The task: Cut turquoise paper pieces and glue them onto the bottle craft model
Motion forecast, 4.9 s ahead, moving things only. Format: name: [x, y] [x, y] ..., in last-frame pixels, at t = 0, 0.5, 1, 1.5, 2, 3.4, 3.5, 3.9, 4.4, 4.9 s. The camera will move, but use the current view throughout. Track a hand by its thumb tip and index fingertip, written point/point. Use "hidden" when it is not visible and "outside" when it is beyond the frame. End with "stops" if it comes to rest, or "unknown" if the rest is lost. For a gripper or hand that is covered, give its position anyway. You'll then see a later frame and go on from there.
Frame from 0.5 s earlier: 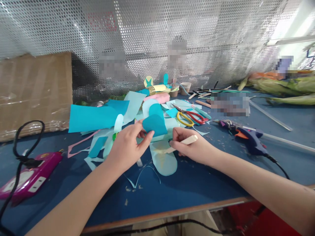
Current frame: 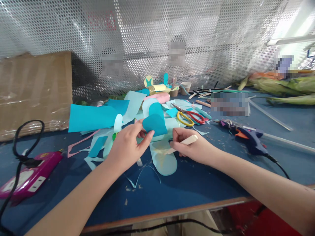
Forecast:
cream marker pen: [183, 144] [183, 143] [189, 141] [187, 142] [184, 142] [184, 142] [185, 142] [184, 142] [183, 143] [183, 145]
left hand: [151, 132]/[143, 139] [152, 132]/[144, 139] [153, 133]/[151, 124] [161, 145]/[153, 154] [160, 146]/[163, 139] [160, 144]/[159, 148] [161, 143]/[159, 150] [161, 144]/[158, 153] stops

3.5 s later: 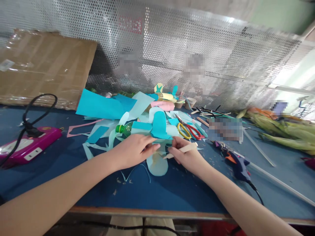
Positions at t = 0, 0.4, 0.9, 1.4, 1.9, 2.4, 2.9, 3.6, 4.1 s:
left hand: [159, 145]/[155, 151] [160, 146]/[154, 154] [160, 146]/[153, 153] [159, 147]/[152, 153] [159, 147]/[149, 154] [159, 147]/[151, 153] stops

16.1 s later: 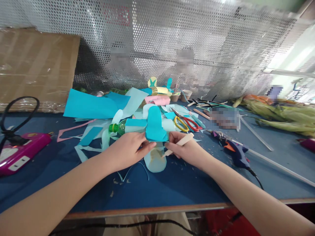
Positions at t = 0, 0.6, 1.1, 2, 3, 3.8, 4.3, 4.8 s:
right hand: [166, 147]/[174, 148] [163, 140]/[173, 140] [163, 139]/[172, 143] [164, 141]/[171, 144] [166, 140]/[172, 144] stops

